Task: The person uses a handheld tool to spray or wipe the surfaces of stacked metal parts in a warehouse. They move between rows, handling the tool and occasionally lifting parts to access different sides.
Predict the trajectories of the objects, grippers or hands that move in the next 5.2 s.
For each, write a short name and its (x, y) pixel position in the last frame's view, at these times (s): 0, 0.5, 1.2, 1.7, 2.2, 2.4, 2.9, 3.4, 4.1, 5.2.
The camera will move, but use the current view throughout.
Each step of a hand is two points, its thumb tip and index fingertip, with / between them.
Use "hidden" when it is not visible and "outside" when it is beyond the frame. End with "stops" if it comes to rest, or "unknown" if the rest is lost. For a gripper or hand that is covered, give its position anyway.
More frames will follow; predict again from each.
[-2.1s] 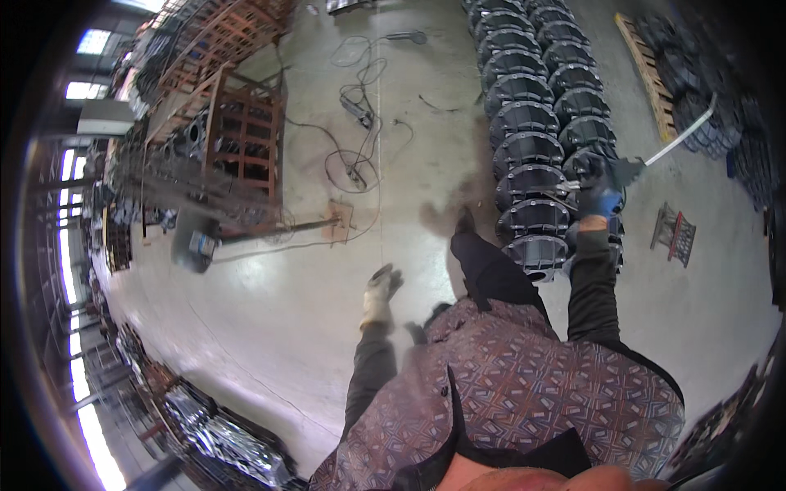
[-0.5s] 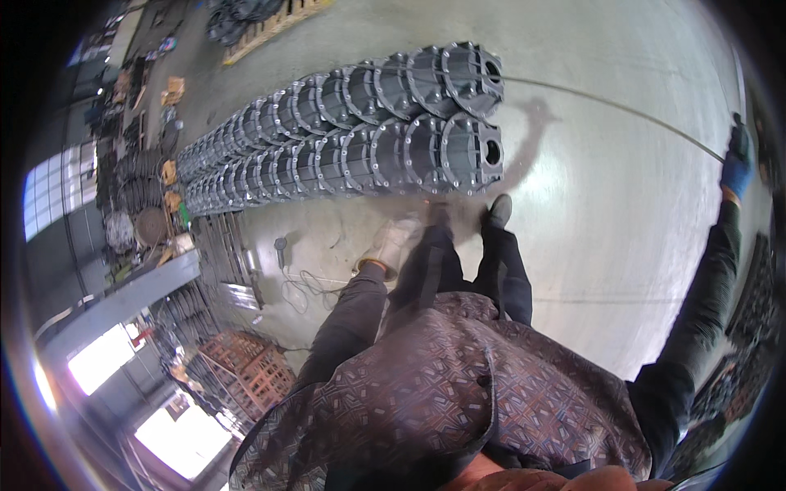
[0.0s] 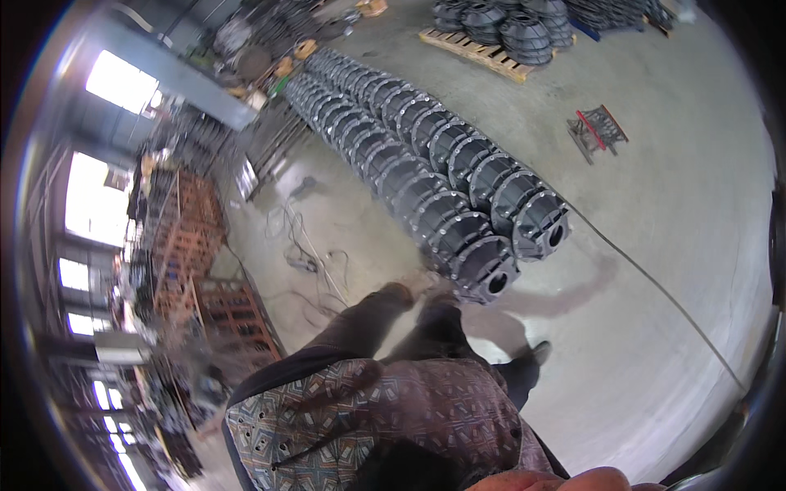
spray gun with long wand and hose: (739, 379) hidden (724, 321) (684, 337) (629, 481) (639, 457) hidden (651, 346) (573, 372) (541, 349)
left hand: (435, 286)/(434, 285) (471, 328)/(472, 329) (461, 338)/(462, 333) (473, 355)/(472, 347) (457, 362)/(456, 356) (484, 342)/(483, 337) (480, 346)/(475, 338) (511, 355)/(505, 350) (468, 367)/(468, 362) (431, 341)/(430, 335)

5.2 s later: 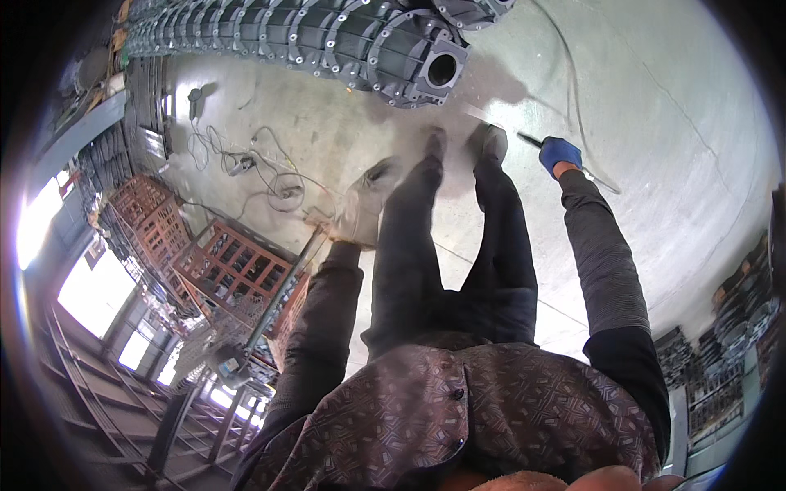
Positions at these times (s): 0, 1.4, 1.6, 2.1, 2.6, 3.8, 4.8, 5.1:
spray gun with long wand and hose: (540, 145) (494, 104) (528, 144) (504, 189) (543, 204) (496, 80) hidden hidden
gray cast metal bell housing: (421, 60) (421, 60) (421, 60) (418, 54) (417, 64) (244, 189) (199, 202) (155, 210)
left hand: (378, 192)/(377, 180) (348, 177)/(342, 175) (360, 149)/(355, 144) (436, 88)/(438, 82) (435, 102)/(435, 94) (239, 191)/(242, 186) (204, 211)/(203, 196) (160, 212)/(161, 202)
right hand: (546, 147)/(548, 149) (489, 106)/(493, 109) (526, 148)/(527, 151) (507, 187)/(507, 190) (541, 203)/(541, 204) (492, 89)/(500, 92) unknown

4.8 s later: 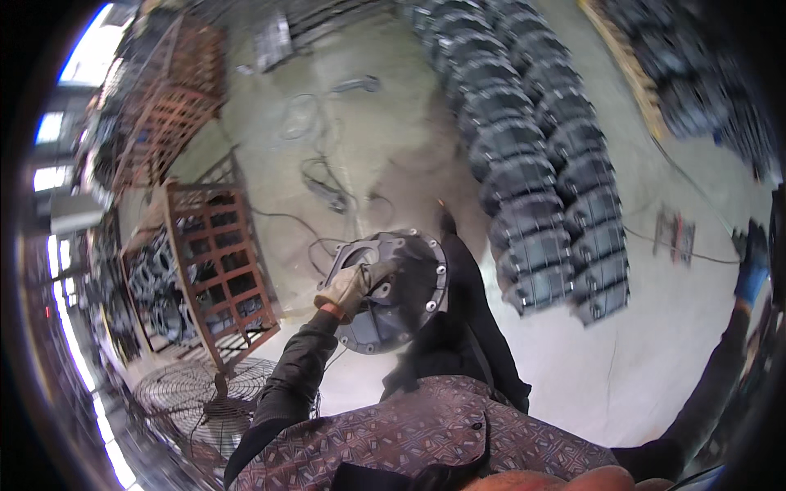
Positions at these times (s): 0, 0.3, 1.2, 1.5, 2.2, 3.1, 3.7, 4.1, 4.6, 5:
spray gun with long wand and hose: (745, 242) (675, 155) (498, 19) outside (423, 2) outside (400, 38) (420, 229) (453, 435) (496, 401)
gray cast metal bell housing: (387, 290) (317, 215) (262, 10) outside outside outside hidden hidden hidden hidden
left hand: (366, 289)/(377, 273) (306, 214)/(316, 201) (257, 11)/(264, 19) outside outside outside outside (452, 14)/(459, 26) (538, 122)/(531, 131) (509, 176)/(496, 180)
right hand: (749, 242)/(753, 226) (673, 153)/(672, 140) (494, 19)/(497, 18) outside (420, 3)/(426, 7) outside (412, 24)/(422, 37) (461, 211)/(474, 243) (479, 432)/(484, 436) unknown

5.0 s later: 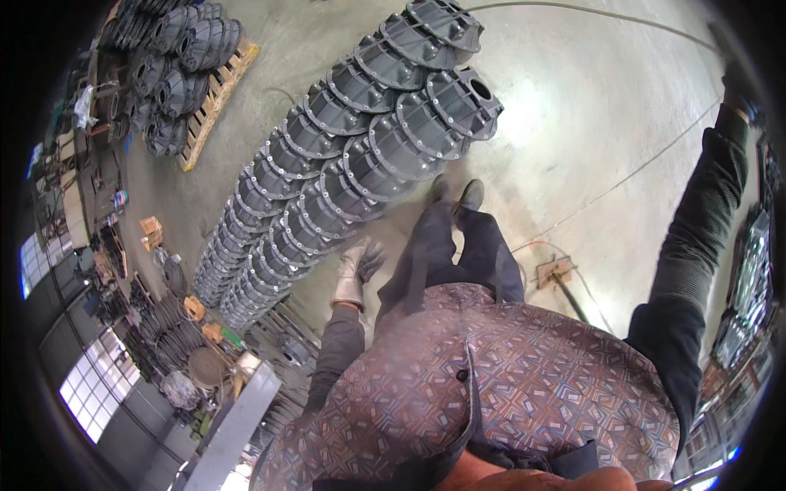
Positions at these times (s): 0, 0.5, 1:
spray gun with long wand and hose: (584, 160) (566, 96) (575, 109)
left hand: (359, 246)/(370, 241) (466, 149)/(462, 137) (489, 115)/(480, 113)

